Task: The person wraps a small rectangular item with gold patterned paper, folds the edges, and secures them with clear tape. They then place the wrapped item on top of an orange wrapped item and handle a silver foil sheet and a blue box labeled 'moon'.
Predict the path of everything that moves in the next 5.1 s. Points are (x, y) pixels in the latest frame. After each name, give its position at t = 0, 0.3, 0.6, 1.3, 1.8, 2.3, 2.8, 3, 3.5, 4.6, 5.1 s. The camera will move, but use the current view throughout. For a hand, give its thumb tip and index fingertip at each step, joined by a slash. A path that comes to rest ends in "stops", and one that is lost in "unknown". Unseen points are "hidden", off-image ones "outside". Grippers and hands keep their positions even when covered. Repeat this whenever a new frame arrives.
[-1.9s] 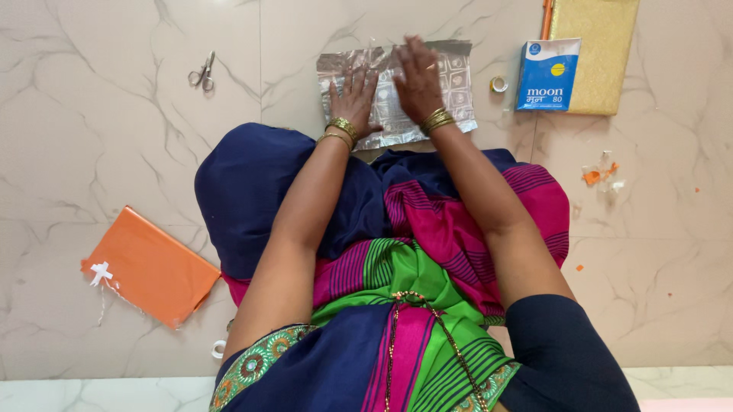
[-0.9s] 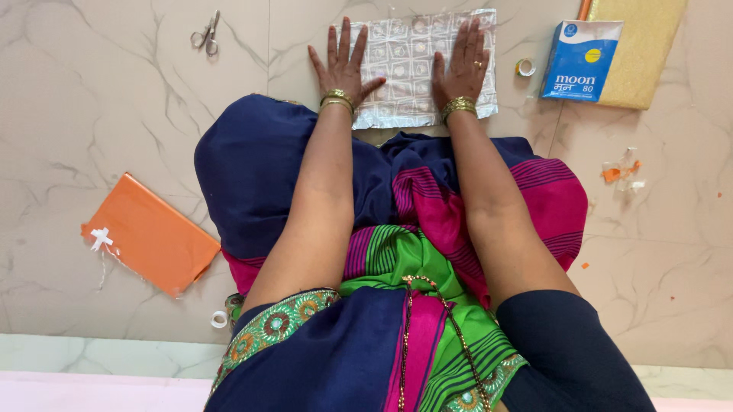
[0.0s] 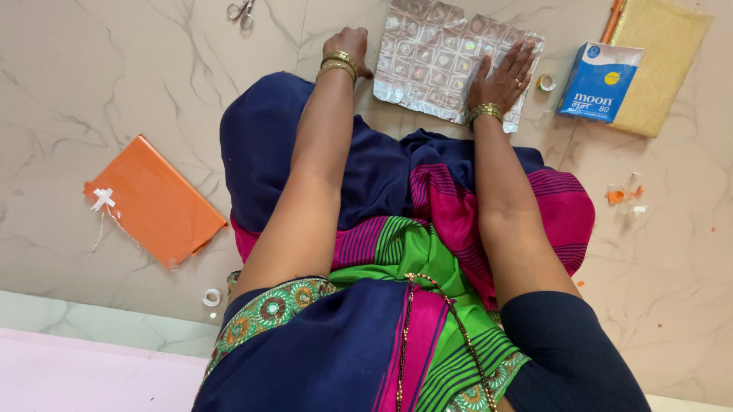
left hand: (369, 76)/(357, 46) (365, 61)/(361, 57) (366, 55)/(359, 52) (357, 77)/(344, 58) (356, 74)/(366, 48) (363, 89)/(370, 53) (361, 96)/(372, 49) (360, 94)/(372, 47) (361, 101)/(371, 47) (354, 110)/(359, 76) (356, 104)/(361, 77)
right hand: (488, 57)/(524, 39) (489, 56)/(526, 38) (489, 56)/(525, 39) (489, 55)/(526, 39) (486, 59)/(522, 42) (484, 61)/(521, 43) (484, 60)/(521, 43) (484, 61)/(521, 43) (483, 61)/(520, 43) (483, 59)/(518, 44) (479, 60)/(509, 39)

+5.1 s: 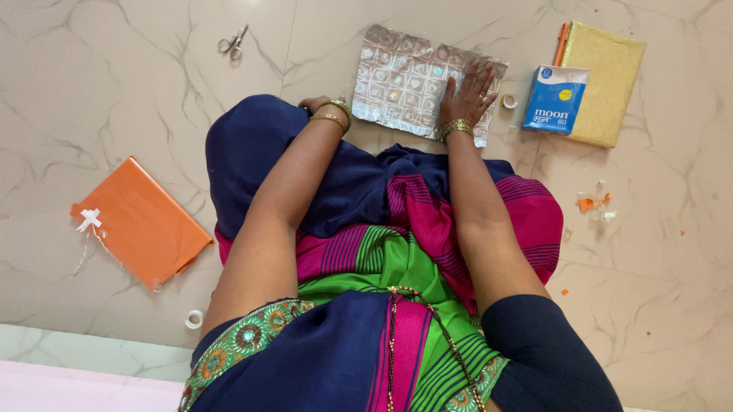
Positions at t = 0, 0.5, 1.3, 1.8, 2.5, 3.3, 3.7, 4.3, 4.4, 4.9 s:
blue 'moon' box: (555, 100) (555, 100) (554, 104) (520, 74) (441, 87) (443, 87) (442, 88) (442, 86) (442, 86) (435, 88)
small piece of clear tape: hidden hidden hidden hidden (392, 104) (392, 105) (395, 105) (326, 55) (322, 53) (308, 59)
left hand: (337, 122)/(341, 97) (336, 126)/(335, 112) (355, 121)/(350, 106) (380, 116)/(379, 102) (394, 108)/(395, 97) (388, 105)/(396, 92) (396, 109)/(394, 97) (316, 58)/(294, 46) (312, 59)/(289, 50) (309, 57)/(313, 47)
right hand: (452, 79)/(478, 60) (467, 76)/(491, 53) (527, 118)/(571, 117) (523, 93)/(515, 93) (452, 104)/(443, 106) (458, 105)/(447, 104) (458, 103)/(447, 102) (457, 101)/(449, 98) (455, 101)/(447, 99) (446, 103)/(442, 99)

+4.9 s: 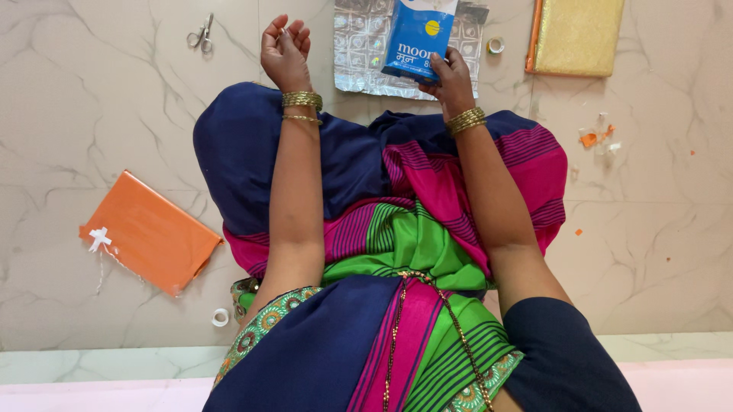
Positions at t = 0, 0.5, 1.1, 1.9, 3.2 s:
blue 'moon' box: (420, 38) (409, 44) (407, 59) stops
small piece of clear tape: (283, 32) (310, 27) (374, 56) (379, 66) (389, 70)
left hand: (284, 30)/(285, 17) (316, 26)/(305, 15) (372, 57)/(363, 33) (372, 54)/(361, 35) (385, 71)/(386, 63)
right hand: (435, 53)/(431, 49) (422, 66)/(427, 54) (388, 85)/(399, 49) (393, 71)/(392, 77) (396, 70)/(401, 73)

